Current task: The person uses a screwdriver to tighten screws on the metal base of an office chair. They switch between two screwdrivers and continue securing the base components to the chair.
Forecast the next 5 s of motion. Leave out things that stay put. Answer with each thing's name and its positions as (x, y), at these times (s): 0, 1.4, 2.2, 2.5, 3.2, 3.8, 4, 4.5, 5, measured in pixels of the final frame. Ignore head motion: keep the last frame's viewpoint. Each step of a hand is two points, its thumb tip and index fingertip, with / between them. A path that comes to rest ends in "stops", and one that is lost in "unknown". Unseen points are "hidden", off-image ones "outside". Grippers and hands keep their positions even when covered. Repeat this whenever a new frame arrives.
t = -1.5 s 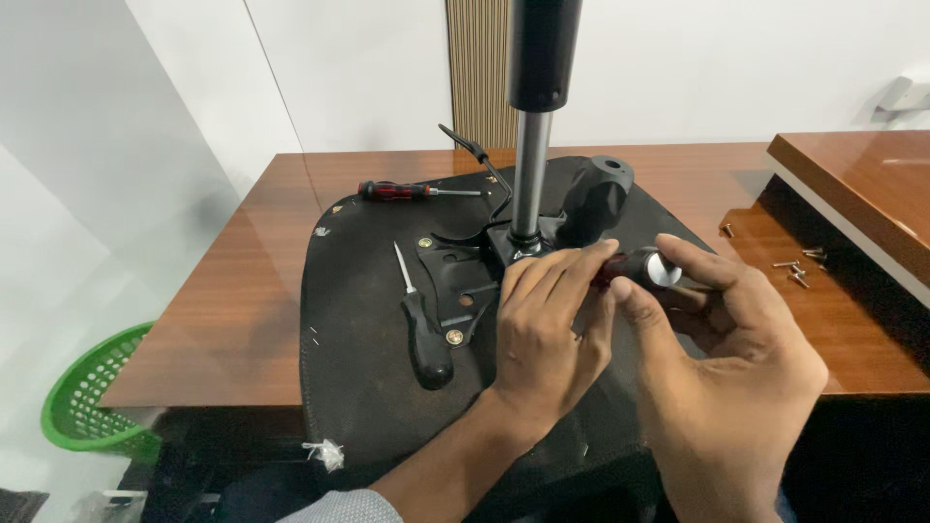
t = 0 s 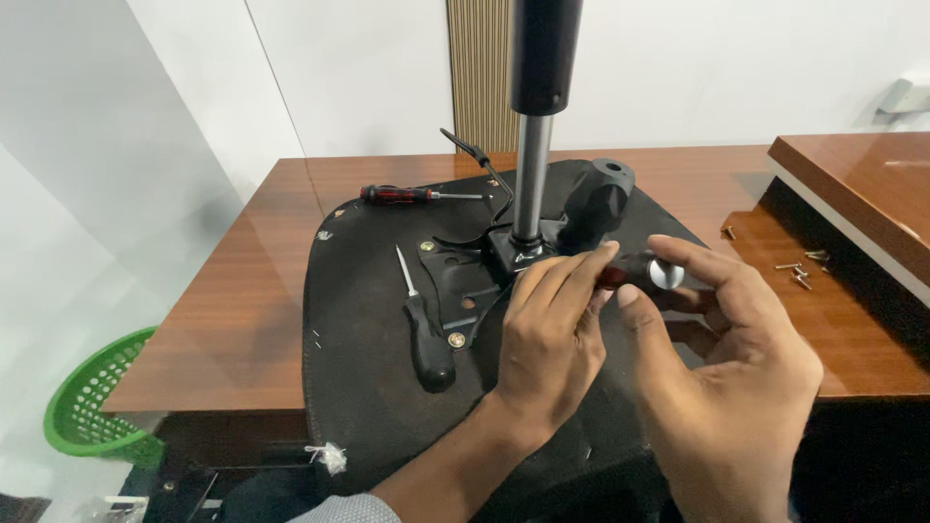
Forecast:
red and black screwdriver with silver end cap: (634, 272) (623, 281) (623, 272) (631, 276) (634, 273) (642, 280) (649, 292) (652, 294) (654, 302)
left hand: (608, 286)/(611, 243) (600, 292)/(602, 244) (607, 281)/(605, 238) (604, 291)/(607, 241) (609, 287)/(612, 240) (615, 294)/(618, 251) (612, 299)/(611, 262) stops
right hand: (629, 297)/(660, 253) (609, 290)/(657, 257) (619, 292)/(648, 247) (619, 292)/(658, 255) (625, 294)/(659, 251) (628, 291)/(675, 263) (622, 287)/(683, 271) (627, 292)/(683, 275) (629, 294)/(680, 274)

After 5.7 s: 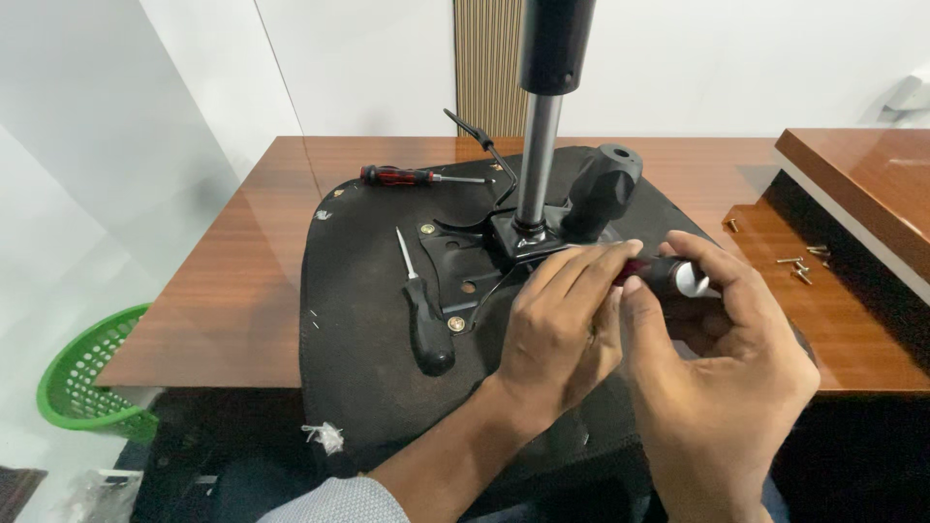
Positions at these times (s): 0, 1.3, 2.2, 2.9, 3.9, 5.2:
red and black screwdriver with silver end cap: (655, 273) (646, 279) (650, 280) (658, 274) (646, 296) (661, 289)
right hand: (636, 287)/(674, 245) (621, 281)/(680, 254) (630, 280)/(689, 261) (628, 289)/(685, 251) (605, 289)/(661, 278) (624, 287)/(669, 257)

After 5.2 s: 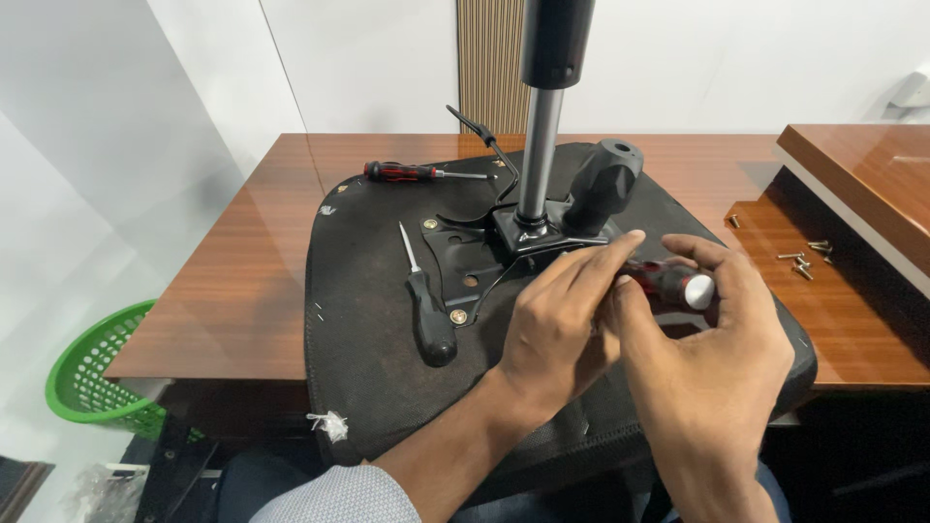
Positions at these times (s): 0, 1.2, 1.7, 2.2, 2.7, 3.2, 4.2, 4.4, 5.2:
red and black screwdriver with silver end cap: (663, 282) (653, 278) (646, 264) (644, 257) (645, 265) (649, 271) (646, 283) (640, 265) (641, 278)
left hand: (620, 286)/(632, 232) (610, 280)/(623, 220) (607, 279)/(619, 217) (600, 274)/(617, 220) (602, 270)/(614, 221) (613, 277)/(616, 227) (613, 272)/(612, 225) (603, 273)/(612, 215) (611, 278)/(616, 229)
right hand: (625, 280)/(671, 250) (616, 274)/(652, 253) (619, 281)/(659, 242) (616, 276)/(662, 236) (611, 274)/(656, 239) (613, 273)/(658, 255) (612, 276)/(657, 277) (615, 276)/(658, 246) (616, 280)/(661, 284)

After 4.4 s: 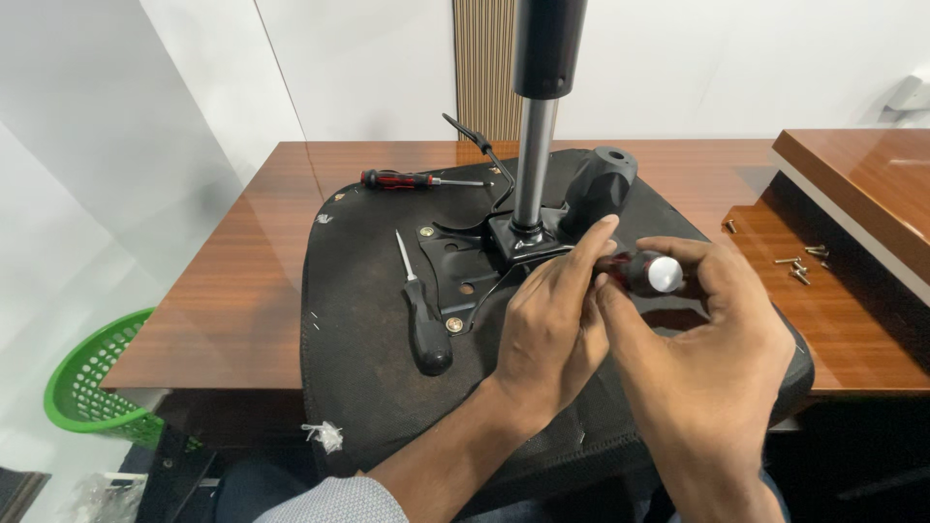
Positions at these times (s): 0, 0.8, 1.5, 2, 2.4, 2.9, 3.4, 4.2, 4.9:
red and black screwdriver with silver end cap: (634, 272) (635, 285) (648, 276) (639, 279) (653, 280) (639, 270) (644, 273) (627, 262) (633, 266)
left hand: (598, 280)/(606, 222) (607, 285)/(610, 237) (612, 281)/(613, 244) (613, 279)/(609, 249) (605, 286)/(614, 247) (602, 288)/(607, 246) (613, 281)/(617, 241) (600, 280)/(609, 228) (606, 277)/(613, 229)
right hand: (609, 283)/(651, 253) (611, 287)/(655, 291) (612, 280)/(670, 259) (610, 291)/(665, 301) (616, 279)/(646, 264) (612, 280)/(648, 267) (616, 281)/(647, 267) (612, 285)/(634, 245) (613, 286)/(635, 252)

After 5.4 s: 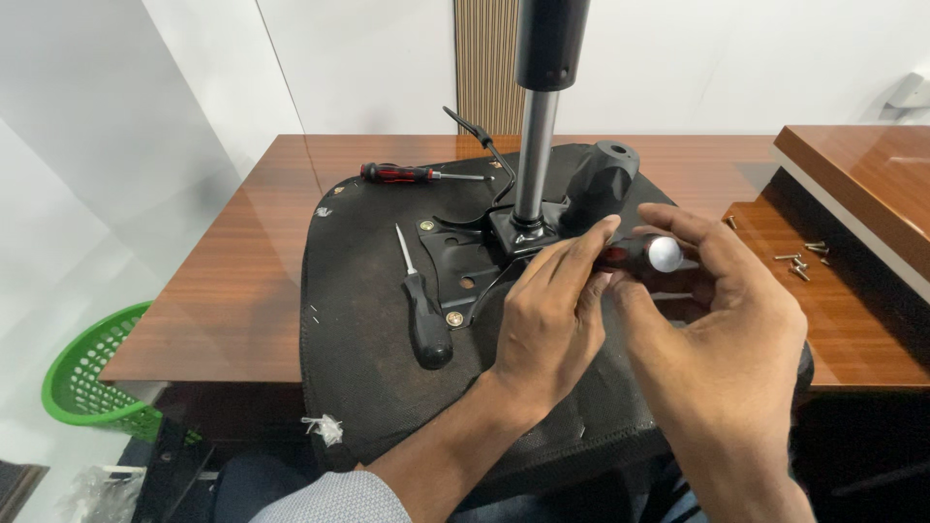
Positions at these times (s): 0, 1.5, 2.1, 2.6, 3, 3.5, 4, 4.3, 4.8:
red and black screwdriver with silver end cap: (634, 256) (649, 266) (645, 265) (650, 269) (648, 262) (648, 266) (647, 271) (649, 272) (637, 259)
left hand: (610, 271)/(613, 218) (618, 279)/(613, 244) (614, 273)/(613, 239) (617, 277)/(615, 246) (609, 284)/(612, 244) (603, 290)/(610, 241) (596, 288)/(607, 230) (604, 296)/(612, 226) (611, 276)/(611, 229)
right hand: (622, 281)/(648, 222) (626, 274)/(644, 244) (618, 273)/(648, 243) (621, 272)/(638, 244) (629, 272)/(644, 230) (623, 271)/(638, 235) (615, 272)/(630, 239) (616, 273)/(628, 240) (614, 279)/(632, 232)

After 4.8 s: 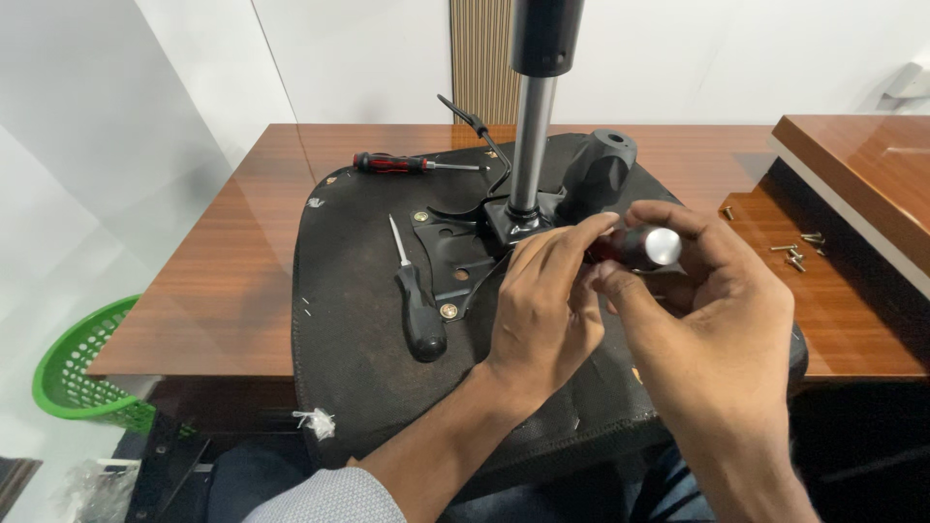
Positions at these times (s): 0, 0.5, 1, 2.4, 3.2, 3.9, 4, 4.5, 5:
red and black screwdriver with silver end cap: (631, 247) (632, 256) (625, 259) (617, 247) (626, 255) (604, 249) stops
left hand: (605, 265)/(605, 216) (600, 271)/(607, 215) (603, 266)/(599, 231) (590, 288)/(595, 291) (604, 272)/(601, 249) (610, 284)/(597, 282) (591, 274)/(594, 263) (616, 282)/(607, 254) (604, 280)/(605, 268)
right hand: (608, 267)/(627, 220) (602, 270)/(627, 230) (593, 266)/(627, 235) (613, 268)/(626, 225) (600, 256)/(639, 241) (587, 272)/(623, 225) (590, 275)/(605, 225) (581, 280)/(605, 214) (592, 272)/(621, 222)

